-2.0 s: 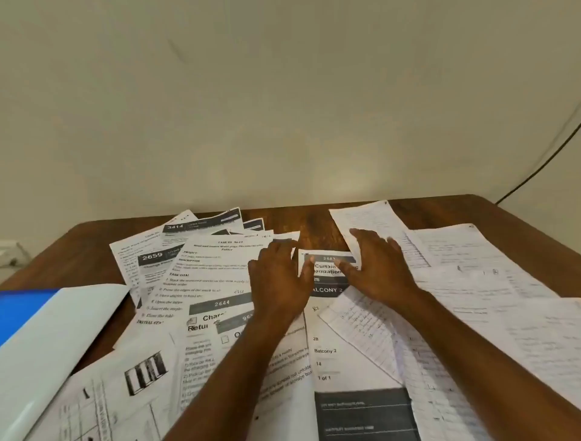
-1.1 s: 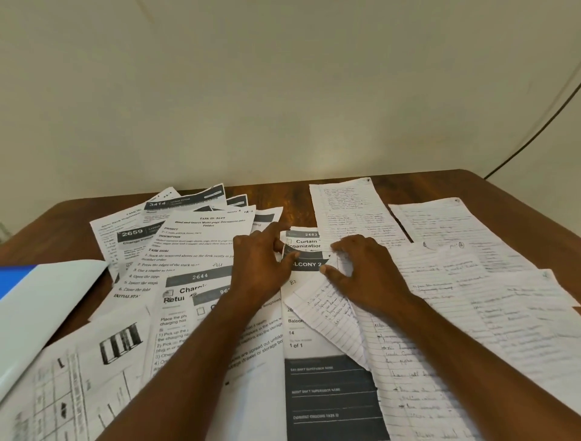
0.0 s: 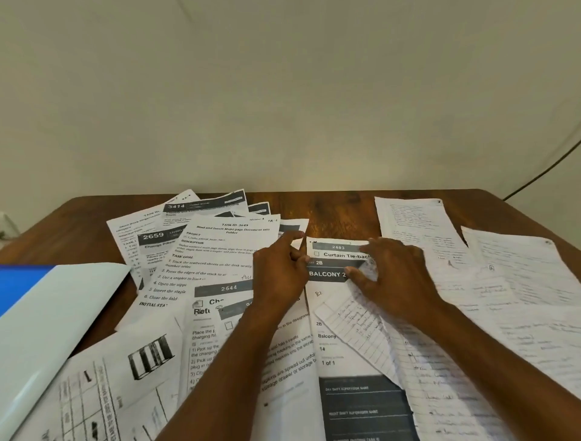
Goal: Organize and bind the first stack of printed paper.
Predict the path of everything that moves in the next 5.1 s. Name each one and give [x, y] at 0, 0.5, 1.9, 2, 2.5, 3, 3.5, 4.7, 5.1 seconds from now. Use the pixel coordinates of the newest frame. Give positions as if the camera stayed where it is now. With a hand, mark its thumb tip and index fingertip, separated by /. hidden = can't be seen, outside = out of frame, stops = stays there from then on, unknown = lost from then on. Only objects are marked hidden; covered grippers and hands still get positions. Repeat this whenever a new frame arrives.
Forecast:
WS 14 cover sheet: [350, 346] [325, 331] [327, 230] [320, 215] [281, 288] [293, 360] [291, 372] [267, 363] [268, 363]
Curtain Tie-back printed sheet: [338, 251] [338, 251] [338, 251] [338, 251] [338, 251] [338, 251] [338, 251] [337, 279] [340, 283]
left hand: [308, 255]/[303, 234] [265, 252]/[271, 249] [259, 235]/[257, 229] [245, 223]/[243, 217] [226, 223]/[223, 209] [257, 281]/[259, 261] [263, 282]/[267, 271] [233, 293]/[231, 282] [237, 289]/[230, 280]
right hand: [348, 268]/[358, 255] [347, 277]/[351, 286] [383, 209]/[383, 209] [366, 204]/[370, 201] [328, 257]/[327, 256] [337, 287]/[332, 274] [339, 298]/[331, 288] [339, 264]/[350, 251] [353, 265]/[365, 259]

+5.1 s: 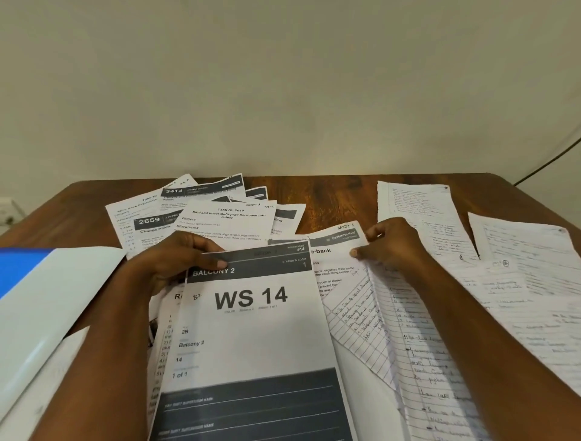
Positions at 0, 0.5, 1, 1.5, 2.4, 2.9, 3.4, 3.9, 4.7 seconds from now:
WS 14 cover sheet: [254, 344] [265, 322] [282, 319] [289, 303] [294, 299] [291, 295] [295, 287] [303, 256] [221, 281]
Curtain Tie-back printed sheet: [334, 268] [351, 221] [346, 238] [395, 158] [365, 283] [366, 296] [361, 277] hidden hidden
left hand: [230, 272]/[226, 264] [239, 249]/[237, 243] [253, 239]/[252, 233] [251, 220]/[250, 215] [247, 219]/[243, 209] [249, 219]/[245, 211] [250, 214]/[246, 207] [240, 184]/[225, 187] [179, 275]/[162, 252]
right hand: [349, 252]/[362, 245] [402, 178]/[409, 179] [362, 224]/[363, 222] [439, 161]/[442, 161] [336, 241]/[329, 242] [334, 251]/[322, 242] [336, 219]/[320, 221] [333, 206]/[330, 194] [292, 330]/[288, 306]

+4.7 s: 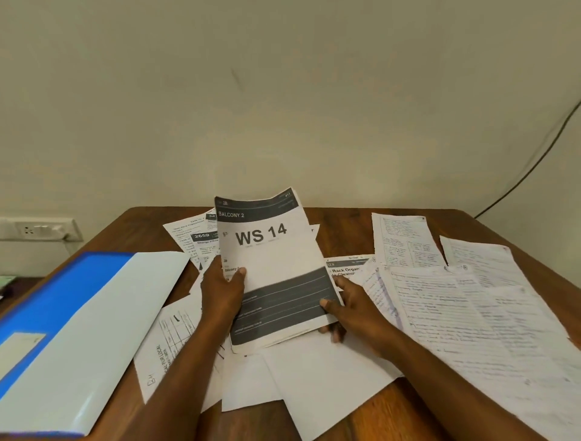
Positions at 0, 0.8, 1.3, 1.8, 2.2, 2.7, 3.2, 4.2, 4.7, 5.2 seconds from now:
WS 14 cover sheet: [272, 268] [268, 276] [247, 281] [203, 274] [197, 279] [196, 293] [219, 292] [210, 294] [226, 290] [211, 290]
Organize Napkins printed sheet: [318, 368] [318, 368] [318, 368] [318, 368] [318, 368] [318, 368] [318, 368] [313, 303] [334, 264] [351, 254]
left hand: [242, 264]/[227, 250] [238, 267]/[228, 258] [224, 272]/[215, 263] [176, 272]/[164, 262] [167, 281]/[156, 269] [164, 277]/[150, 275] [189, 284]/[183, 274] [185, 277]/[169, 275] [200, 276]/[190, 268] [189, 279]/[180, 271]
right hand: [322, 298]/[318, 283] [318, 289]/[317, 272] [298, 302]/[304, 276] [308, 299]/[312, 279] [304, 302]/[309, 280] [304, 302]/[307, 285] [309, 302]/[313, 284] [324, 286]/[324, 266] [346, 255]/[343, 251] [364, 248]/[365, 244]

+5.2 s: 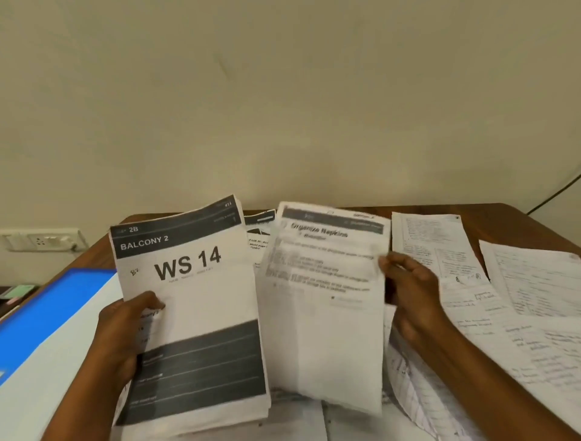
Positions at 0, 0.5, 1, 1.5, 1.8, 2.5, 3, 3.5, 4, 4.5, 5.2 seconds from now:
WS 14 cover sheet: [192, 314] [185, 303] [184, 304] [193, 303] [220, 307] [252, 322] [279, 323] [286, 325] [286, 351] [283, 352] [229, 350]
Organize Napkins printed sheet: [325, 305] [407, 284] [369, 350] [369, 350] [369, 350] [369, 350] [369, 350] [369, 350] [369, 350] [369, 350] [365, 378]
Charge Small Items printed sheet: [295, 418] [295, 418] [295, 418] [281, 372] [308, 321] [342, 326] [358, 327] [364, 334] [382, 402] [381, 414] [327, 399]
left hand: [163, 302]/[157, 292] [152, 298]/[145, 287] [155, 294]/[142, 282] [161, 295]/[151, 285] [188, 294]/[176, 284] [220, 303]/[214, 290] [242, 306]/[236, 289] [252, 302]/[235, 278] [238, 284]/[229, 267] [223, 280]/[227, 276] [185, 293]/[196, 288]
right hand: [378, 264]/[379, 258] [435, 261]/[435, 253] [396, 280]/[408, 247] [281, 325]/[298, 292] [336, 279]/[334, 286] [356, 280]/[347, 278] [350, 279]/[342, 274] [353, 268]/[339, 276] [336, 300]/[323, 289] [322, 306]/[322, 283] [319, 326]/[332, 298]

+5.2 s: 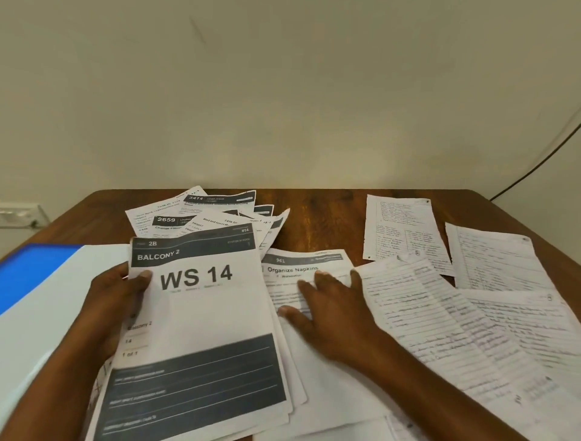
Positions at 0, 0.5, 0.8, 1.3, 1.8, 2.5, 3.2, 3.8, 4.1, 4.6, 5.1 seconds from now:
WS 14 cover sheet: [195, 329] [191, 337] [187, 335] [196, 337] [195, 337] [220, 336] [228, 335] [230, 337] [223, 339] [208, 347] [190, 364]
Organize Napkins printed sheet: [318, 346] [323, 357] [323, 348] [313, 372] [318, 349] stops
Charge Small Items printed sheet: [292, 373] [287, 384] [282, 368] [291, 382] [291, 380] [312, 389] hidden hidden hidden hidden hidden
Shoe Rack Organization printed sheet: hidden hidden hidden hidden [311, 280] [317, 263] [358, 229] [371, 174] [376, 191] [302, 307] [286, 349]
left hand: [148, 273]/[160, 268] [145, 276]/[155, 273] [134, 279]/[143, 278] [144, 276]/[153, 275] [145, 275]/[155, 272] [172, 273]/[157, 245] [183, 276]/[178, 253] [186, 283]/[188, 269] [186, 279]/[189, 268] [189, 272]/[188, 271] [194, 275]/[190, 269]
right hand: [284, 304]/[300, 278] [287, 294]/[306, 301] [319, 277]/[335, 277] [272, 323]/[274, 291] [327, 285]/[329, 266] [344, 257]/[342, 257] [429, 188]/[433, 186] [453, 47]/[446, 54] [402, 22]/[409, 26] [302, 172]/[306, 172] [317, 237]/[315, 233]

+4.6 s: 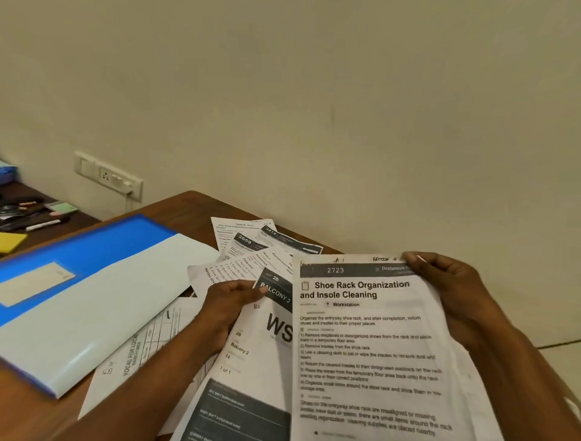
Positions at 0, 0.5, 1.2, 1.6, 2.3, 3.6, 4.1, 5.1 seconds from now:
WS 14 cover sheet: [259, 368] [240, 376] [254, 367] [279, 363] [267, 366] [301, 387] [296, 392] [293, 394]
Shoe Rack Organization printed sheet: [377, 373] [327, 405] [345, 394] [371, 377] [409, 372] [378, 406] outside [373, 439]
left hand: [268, 296]/[264, 293] [270, 300]/[265, 293] [269, 296]/[270, 286] [273, 292]/[274, 282] [256, 283]/[262, 273] [279, 298]/[287, 291] [277, 299]/[279, 295] [280, 305]/[277, 300]
right hand: [408, 261]/[402, 259] [385, 314]/[379, 308] [396, 338]/[391, 331] [436, 338]/[430, 326] [465, 347]/[462, 339] [370, 334]/[360, 329] [361, 341]/[351, 332] [365, 343]/[352, 341]

